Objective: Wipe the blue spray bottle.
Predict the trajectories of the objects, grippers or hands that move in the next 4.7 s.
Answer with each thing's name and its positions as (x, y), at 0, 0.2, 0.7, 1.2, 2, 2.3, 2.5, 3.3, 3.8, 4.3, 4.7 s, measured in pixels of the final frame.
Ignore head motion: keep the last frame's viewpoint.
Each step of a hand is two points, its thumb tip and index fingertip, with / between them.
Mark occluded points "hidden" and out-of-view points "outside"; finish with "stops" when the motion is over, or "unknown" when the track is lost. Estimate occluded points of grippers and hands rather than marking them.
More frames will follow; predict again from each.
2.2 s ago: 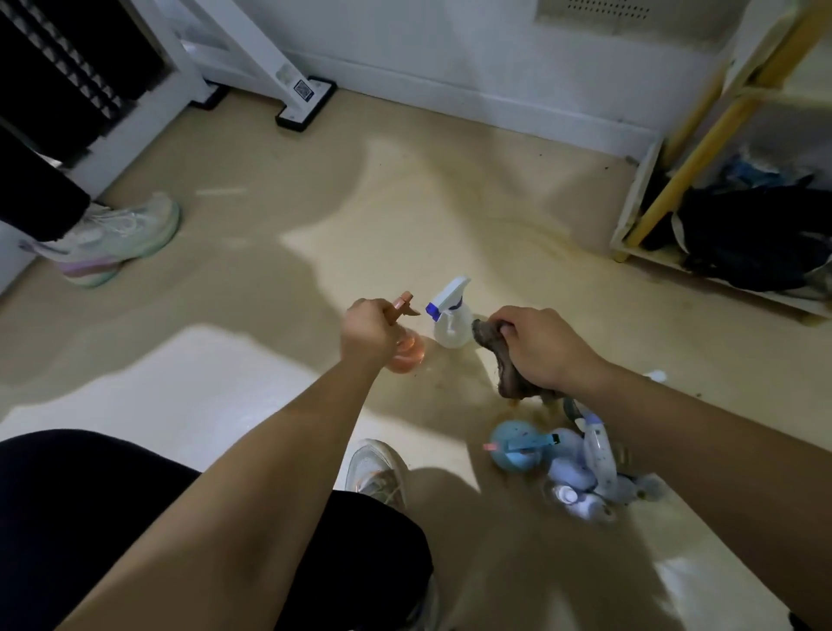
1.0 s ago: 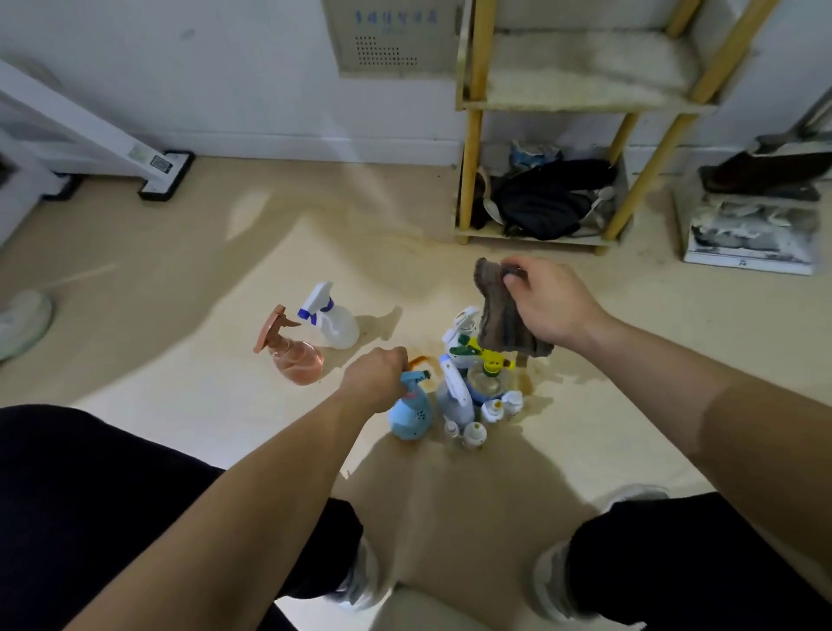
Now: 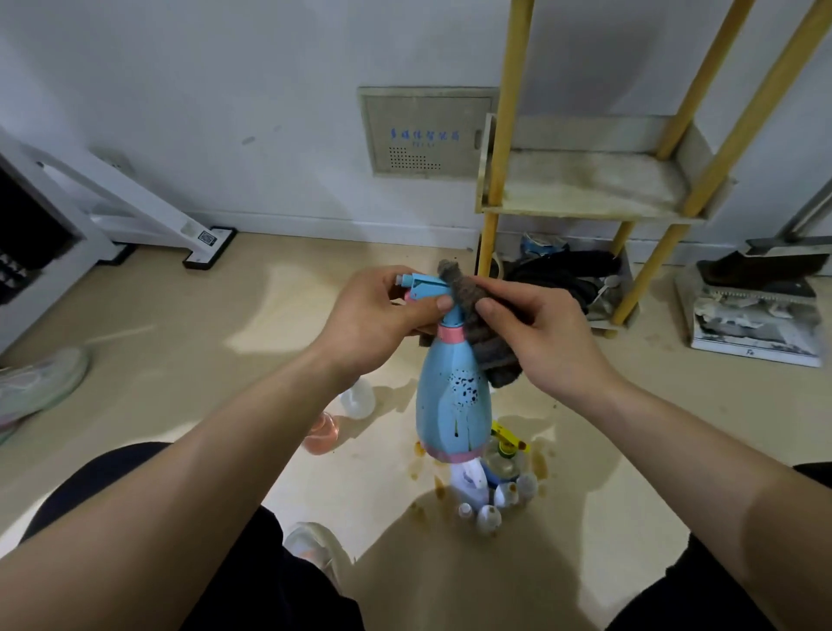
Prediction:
blue spray bottle with pink trim: (452, 384) (455, 387) (470, 369) (456, 362) (436, 334) (428, 333) (435, 338) (471, 372) (489, 389) (481, 364) (451, 341)
dark gray-brown cloth: (484, 332) (489, 332) (498, 309) (452, 317) (452, 315) (444, 322) (446, 319) (446, 301) (454, 294) (476, 310) (477, 334)
left hand: (444, 303)/(442, 296) (445, 298)/(443, 295) (439, 285)/(436, 286) (414, 261)/(424, 269) (395, 254)/(401, 262) (385, 255)/(394, 263) (398, 260)/(406, 266) (433, 286)/(459, 289) (434, 278)/(455, 293) (419, 267)/(440, 287) (387, 264)/(406, 274)
right hand: (481, 299)/(464, 275) (486, 291)/(466, 284) (508, 270)/(497, 276) (455, 323)/(444, 295) (449, 328)/(451, 274) (450, 343)/(450, 290) (449, 332)/(443, 289) (461, 312)/(458, 272) (473, 316)/(456, 291) (488, 295)/(473, 286) (486, 331)/(468, 323)

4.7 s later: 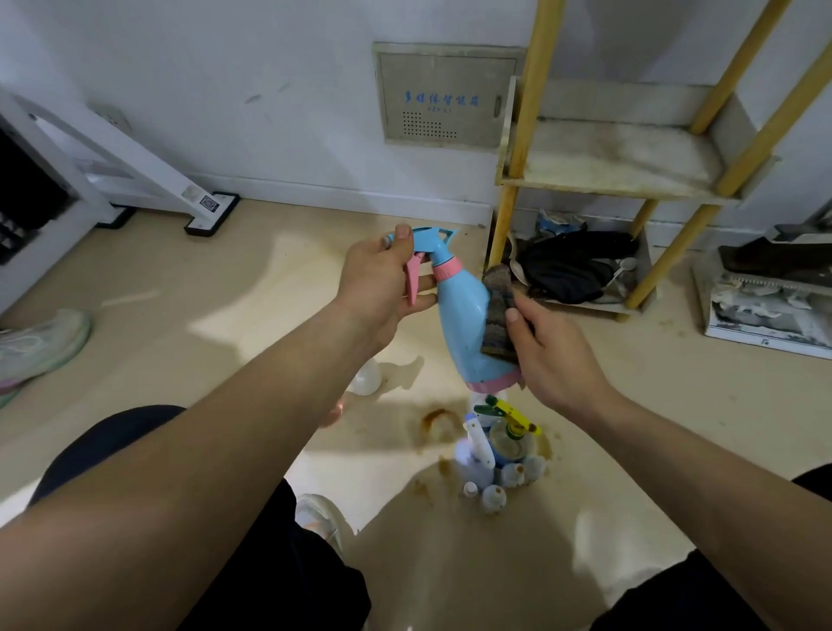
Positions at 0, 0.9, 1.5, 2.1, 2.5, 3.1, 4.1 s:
blue spray bottle with pink trim: (468, 319) (508, 360) (501, 304) (459, 259) (444, 254) (481, 257) (479, 268)
dark gray-brown cloth: (499, 312) (512, 296) (533, 267) (495, 267) (475, 277) (515, 255) (488, 245)
left hand: (407, 233)/(426, 246) (486, 258)/(489, 270) (501, 290)/(501, 283) (462, 248)/(453, 247) (456, 242)/(445, 247) (472, 259)/(465, 252) (484, 267)/(475, 237)
right hand: (509, 309)/(490, 301) (492, 281)/(489, 287) (539, 251)/(511, 249) (504, 275)/(494, 228) (487, 297)/(487, 241) (518, 268)/(512, 212) (505, 281)/(484, 229)

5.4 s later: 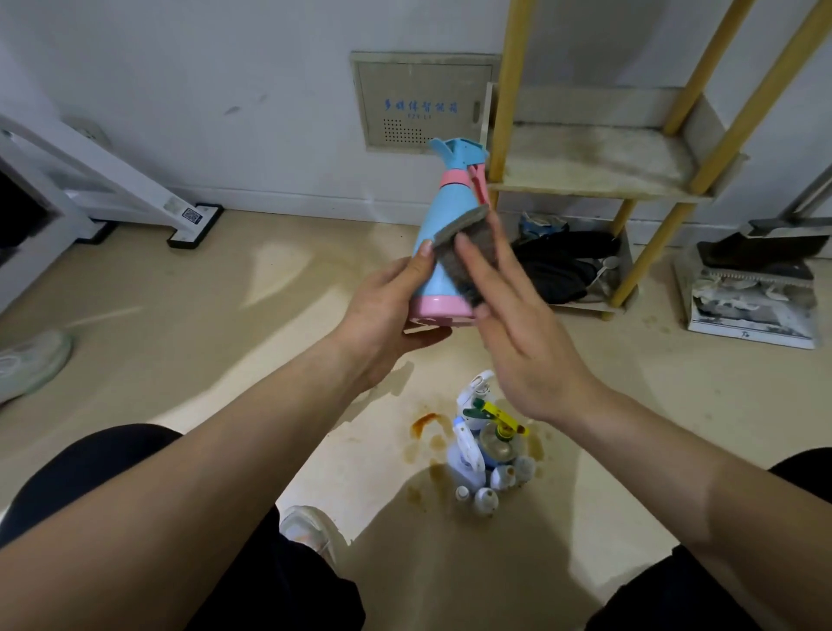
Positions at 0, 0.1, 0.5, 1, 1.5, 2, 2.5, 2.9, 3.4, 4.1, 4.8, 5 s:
blue spray bottle with pink trim: (447, 247) (442, 247) (463, 260) (474, 285) (459, 333) (460, 348) (455, 336) (448, 312) (473, 306) (454, 292) (455, 268) (447, 256)
dark gray-brown cloth: (465, 250) (459, 255) (480, 232) (502, 260) (486, 304) (486, 271) (472, 289) (480, 300) (505, 277) (466, 260) (472, 264) (457, 270)
left hand: (435, 249)/(450, 267) (433, 254)/(449, 265) (453, 261)/(465, 268) (473, 300)/(479, 274) (461, 289)/(464, 274) (471, 299)/(483, 280) (457, 290)/(469, 273) (429, 271)/(445, 274) (464, 287)/(474, 286) (457, 277)/(458, 256) (445, 275)/(451, 238) (442, 274)/(445, 260)
right hand: (478, 304)/(459, 238) (472, 310)/(452, 249) (491, 277)/(478, 215) (499, 276)/(500, 217) (493, 286)/(482, 244) (490, 287)/(479, 251) (483, 295)/(462, 267) (478, 296)/(460, 264) (511, 273)/(483, 240) (485, 295)/(464, 244) (485, 297)/(471, 243) (474, 309)/(459, 255)

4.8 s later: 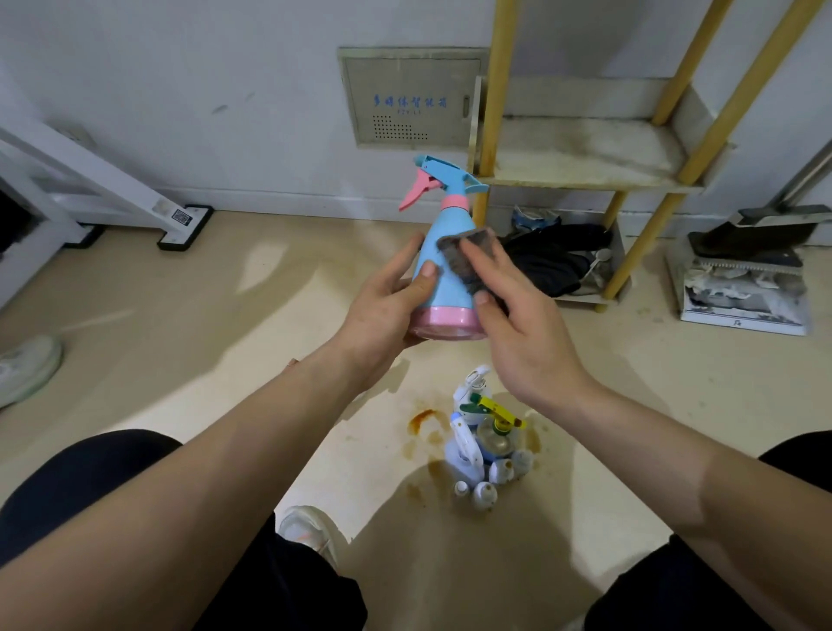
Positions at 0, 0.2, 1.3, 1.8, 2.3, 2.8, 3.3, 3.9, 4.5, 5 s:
blue spray bottle with pink trim: (447, 263) (439, 250) (473, 316) (461, 325) (438, 342) (434, 340) (440, 330) (438, 354) (437, 324) (463, 312)
dark gray-brown cloth: (464, 258) (449, 265) (443, 284) (435, 271) (445, 284) (478, 324) (493, 309) (442, 284) (484, 285) (502, 278)
left hand: (438, 270)/(443, 232) (434, 269)/(437, 255) (477, 331)/(455, 282) (467, 302)/(427, 258) (472, 318)/(438, 247) (478, 304)/(419, 236) (459, 327)/(438, 256) (479, 341)/(453, 285) (459, 299)/(423, 261) (449, 303)/(429, 268)
right hand: (478, 291)/(462, 236) (468, 303)/(451, 249) (483, 298)/(438, 269) (468, 292)/(436, 248) (480, 302)/(433, 284) (476, 305)/(458, 262) (490, 314)/(467, 258) (478, 309)/(429, 275) (504, 289)/(465, 252) (510, 270)/(498, 221)

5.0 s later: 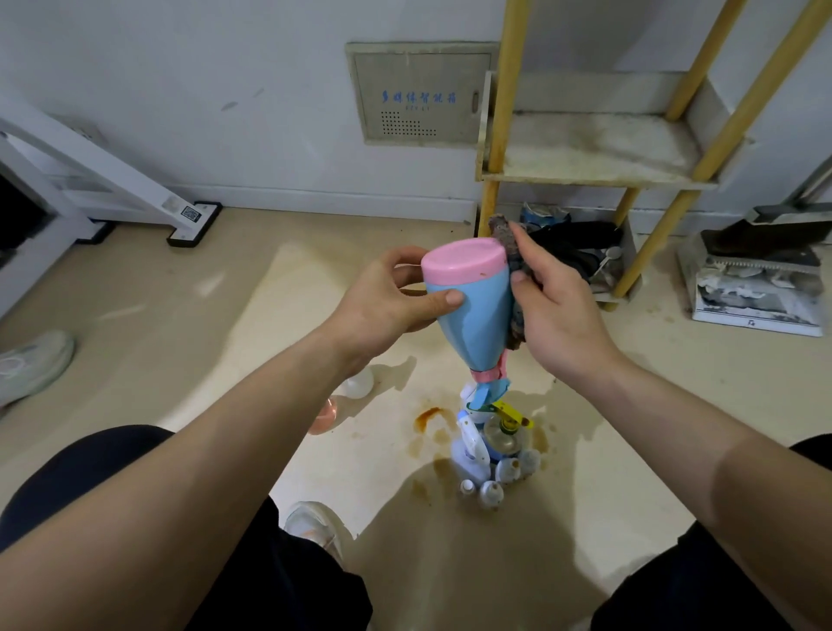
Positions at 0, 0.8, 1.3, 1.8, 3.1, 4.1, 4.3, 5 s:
blue spray bottle with pink trim: (472, 310) (450, 318) (465, 276) (432, 263) (452, 317) (459, 298) (472, 309) (458, 325)
dark gray-brown cloth: (511, 276) (443, 275) (491, 240) (475, 270) (473, 281) (490, 276) (477, 287) (515, 263)
left hand: (457, 301)/(437, 265) (472, 311)/(432, 255) (471, 291)/(463, 305) (474, 309)/(441, 279) (419, 279)/(417, 290) (420, 277)/(426, 271) (447, 296)/(456, 285) (451, 311)/(465, 325)
right hand: (520, 267)/(508, 218) (485, 300)/(440, 261) (512, 277)/(490, 228) (499, 299)/(474, 253) (458, 353)/(460, 274) (484, 312)/(492, 255) (454, 343)/(476, 274) (472, 334)/(455, 286)

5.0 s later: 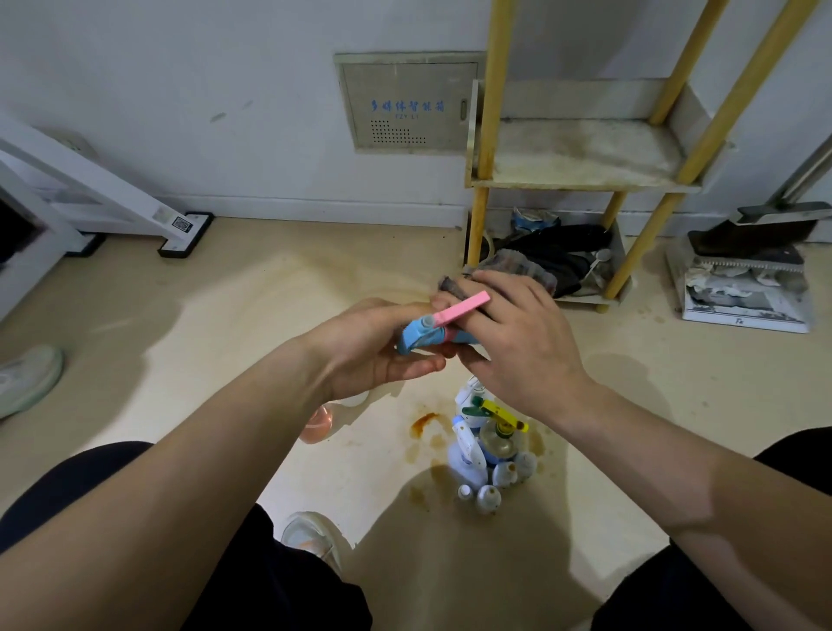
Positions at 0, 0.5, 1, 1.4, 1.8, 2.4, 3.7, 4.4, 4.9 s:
blue spray bottle with pink trim: (450, 332) (452, 294) (466, 325) (466, 336) (480, 334) (466, 325) (457, 336) (339, 364) (318, 440)
dark gray-brown cloth: (504, 269) (488, 254) (470, 282) (465, 305) (501, 298) (469, 292) (476, 303) (372, 373) (384, 416)
left hand: (443, 318)/(457, 332) (430, 337)/(435, 300) (449, 339)/(453, 313) (451, 328)/(442, 296) (448, 334)/(446, 310) (440, 327)/(439, 305) (430, 323)/(416, 304) (333, 361)/(352, 361) (293, 410)/(304, 403)
right hand: (464, 341)/(446, 293) (499, 294)/(470, 251) (477, 309)/(455, 280) (476, 309)/(453, 285) (514, 299)/(492, 281) (494, 306)/(467, 276) (488, 307)/(466, 281) (371, 363)/(353, 331) (376, 397)/(354, 403)

